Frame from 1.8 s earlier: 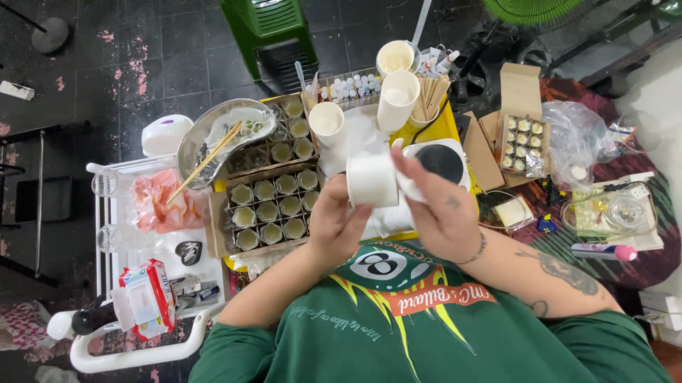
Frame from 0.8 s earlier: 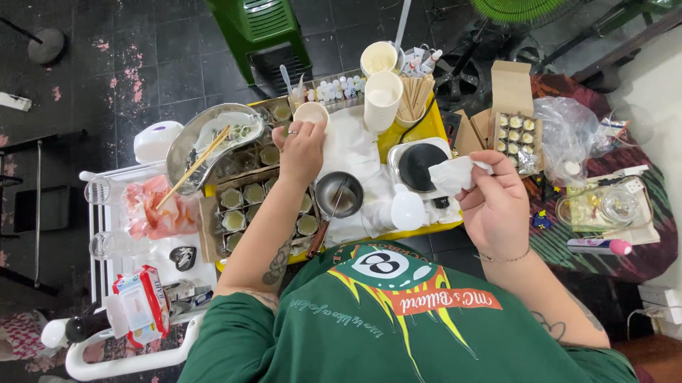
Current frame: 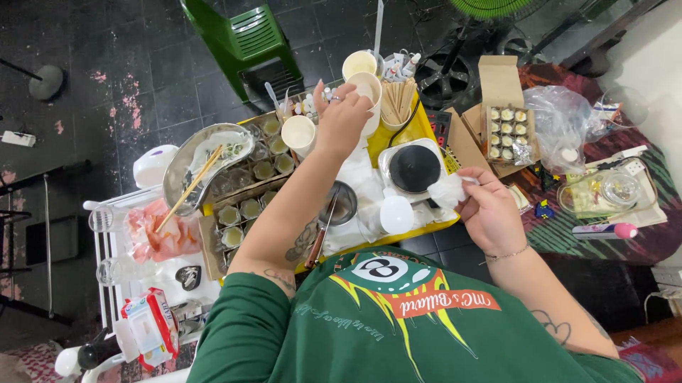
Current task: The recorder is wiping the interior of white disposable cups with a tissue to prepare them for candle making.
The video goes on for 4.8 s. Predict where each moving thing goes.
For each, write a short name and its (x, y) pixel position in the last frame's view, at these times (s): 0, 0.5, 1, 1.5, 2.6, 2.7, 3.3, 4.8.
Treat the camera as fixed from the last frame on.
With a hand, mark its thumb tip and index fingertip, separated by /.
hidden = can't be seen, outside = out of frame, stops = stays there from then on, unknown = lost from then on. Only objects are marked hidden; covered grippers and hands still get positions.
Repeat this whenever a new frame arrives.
white paper cup: (363, 90) (349, 154) (374, 156) (371, 159) (323, 213) (324, 214) (319, 229) (308, 228)
white tissue: (448, 190) hidden hidden hidden hidden hidden hidden (338, 254)
left hand: (367, 113)/(366, 109) (355, 171)/(350, 143) (369, 175)/(381, 152) (374, 174)/(373, 147) (323, 205)/(340, 175) (332, 219)/(336, 181) (305, 186)/(340, 187) (301, 227)/(327, 186)
right hand: (470, 182)/(465, 171) (413, 227)/(403, 193) (369, 229)/(378, 188) (370, 229)/(377, 190) (367, 215)/(347, 215) (369, 223)/(360, 222) (368, 238)/(336, 241) (355, 241)/(332, 240)

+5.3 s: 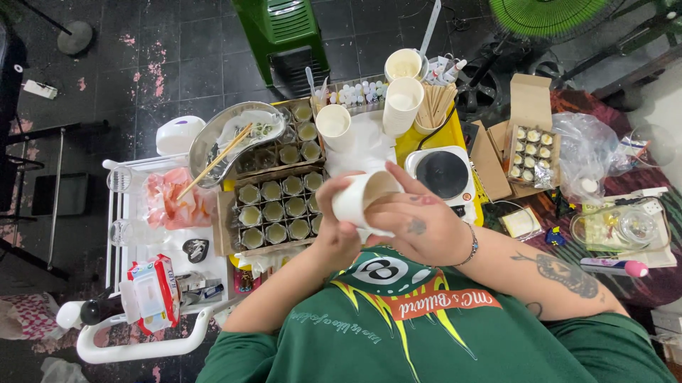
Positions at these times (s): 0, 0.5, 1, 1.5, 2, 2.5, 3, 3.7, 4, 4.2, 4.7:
white paper cup: (365, 199) (381, 221) (369, 216) (374, 213) (369, 210) (367, 199) (370, 199) (384, 202) (395, 227) (394, 229) (336, 107)
white tissue: (373, 231) (376, 227) (368, 221) (383, 214) (398, 207) (401, 209) (404, 212) (409, 220) (400, 195) (424, 199) (483, 209)
left hand: (352, 227)/(345, 183) (342, 193)/(390, 205) (338, 188)/(369, 185) (349, 182)/(380, 191) (335, 179)/(373, 185) (333, 188)/(365, 178) (358, 197)/(356, 166) (380, 221)/(385, 213) (383, 245)/(387, 257) (382, 242)/(387, 261) (347, 128)/(346, 126)
right hand: (373, 235)/(371, 220) (398, 255)/(380, 256) (388, 233)/(360, 238) (391, 232)/(374, 228) (407, 220)/(390, 214) (395, 229)/(370, 222) (410, 211)/(387, 203) (400, 221)/(387, 193) (419, 183)/(381, 188) (415, 200)/(381, 205) (509, 197)/(474, 185)

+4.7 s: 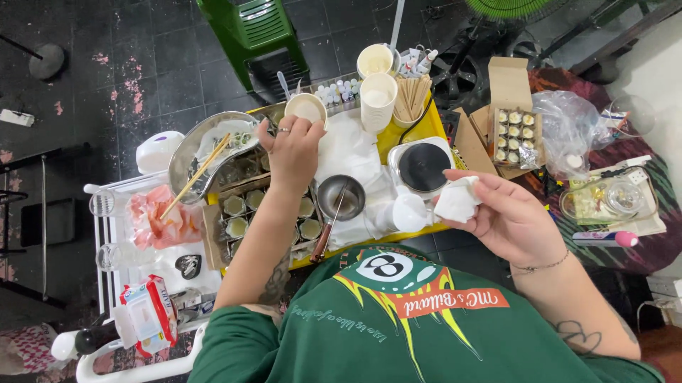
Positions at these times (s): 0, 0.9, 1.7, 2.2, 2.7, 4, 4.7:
white paper cup: (378, 91) (393, 82) (378, 134) (404, 139) (405, 147) (293, 248) (287, 271)
white tissue: (458, 200) (448, 224) (448, 211) hidden hidden hidden hidden
white-capped pump bottle: (409, 212) (409, 212) (414, 207) (412, 202) (411, 204) (390, 209) (390, 209)
left hand: (321, 131)/(319, 130) (389, 110)/(401, 88) (377, 156)/(372, 136) (395, 170)/(407, 142) (399, 174)/(409, 147) (313, 237)/(328, 202) (286, 222)/(313, 213)
right hand: (481, 186)/(448, 177) (464, 212)/(445, 208) (427, 229)/(431, 204) (394, 225)/(403, 175) (392, 224)/(402, 191) (349, 250)/(337, 246) (345, 272)/(319, 275)

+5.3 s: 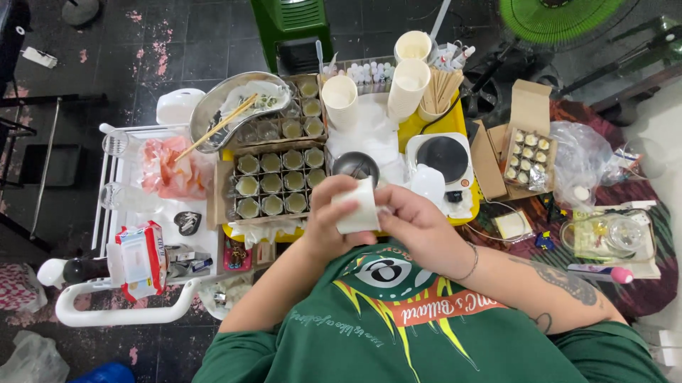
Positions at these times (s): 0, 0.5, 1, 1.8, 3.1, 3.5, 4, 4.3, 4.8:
white paper cup: (356, 205) (384, 213) (370, 175) (348, 168) (350, 172) (357, 187) (355, 202) (369, 202) (383, 193)
white tissue: hidden (386, 221) hidden hidden (370, 185) (378, 197) (392, 192) (416, 169) (400, 176)
left hand: (379, 246)/(358, 211) (362, 180)/(391, 193) (354, 166)/(372, 159) (364, 207)/(350, 186) (365, 202)/(345, 174) (353, 199)/(347, 159) (322, 181)/(335, 197) (358, 214)/(366, 218) (366, 210)/(372, 204)
right hand: (383, 213)/(365, 204) (411, 253)/(390, 243) (399, 220)/(378, 206) (376, 175)/(373, 166) (361, 199)/(370, 183) (375, 204)/(378, 190) (394, 200)/(394, 192) (416, 170)/(416, 161) (410, 185)/(392, 169)

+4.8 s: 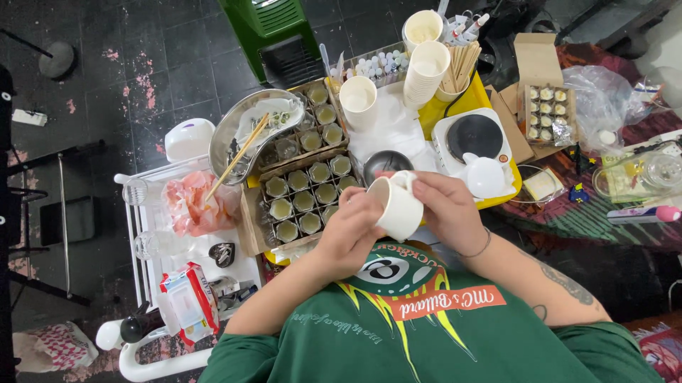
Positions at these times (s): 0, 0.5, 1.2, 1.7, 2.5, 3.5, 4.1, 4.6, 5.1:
white paper cup: (394, 207) (391, 206) (362, 81) (357, 91) stops
white paper cup: (429, 60) (429, 60) (429, 60) (417, 53) (441, 104) (459, 192) (425, 205) (411, 188) (418, 199)
white tissue: (405, 180) (413, 219) (528, 188) (539, 170) (555, 107) (449, 150) (484, 149) (460, 169) (440, 217)
left hand: (379, 223)/(385, 217) (382, 218)/(387, 236) (378, 108)/(370, 88) (409, 84)/(421, 57) (429, 122)/(428, 118) (447, 213)/(465, 212) (414, 230)/(420, 224) (430, 214)/(378, 152) (434, 231)/(401, 143)
right hand: (417, 187)/(395, 175) (424, 206)/(398, 206) (563, 176)/(522, 171) (553, 159)/(525, 158) (553, 113)/(554, 100) (472, 141)/(425, 161) (510, 143)/(475, 135) (472, 172)/(449, 175) (448, 208)/(431, 204)

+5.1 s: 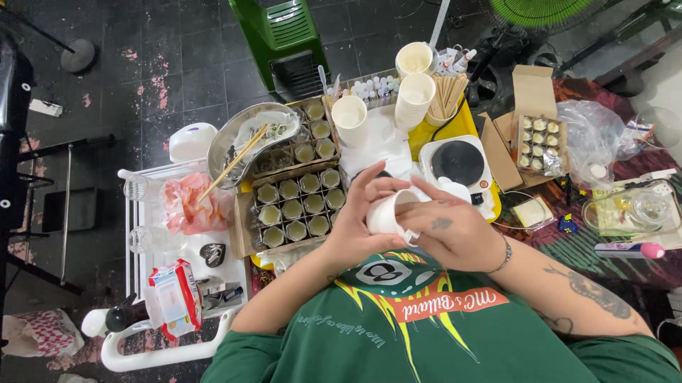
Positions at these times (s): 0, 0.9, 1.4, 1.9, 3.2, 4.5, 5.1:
white paper cup: (391, 216) (379, 213) (360, 199) (374, 205) (373, 228) (372, 208) (378, 214)
white tissue: (410, 235) (384, 241) (382, 211) (373, 217) (444, 214) (390, 211) (406, 223)
left hand: (403, 248)/(380, 163) (349, 201)/(371, 191) (357, 220)/(345, 191) (350, 178)/(370, 183) (363, 197)/(382, 210) (353, 187)/(383, 199) (362, 193)/(395, 212)
right hand: (419, 227)/(403, 222) (407, 232)/(390, 232) (385, 222)/(369, 213) (387, 232)/(370, 218) (441, 218)/(434, 217) (407, 228)/(390, 227) (416, 224)/(405, 219)

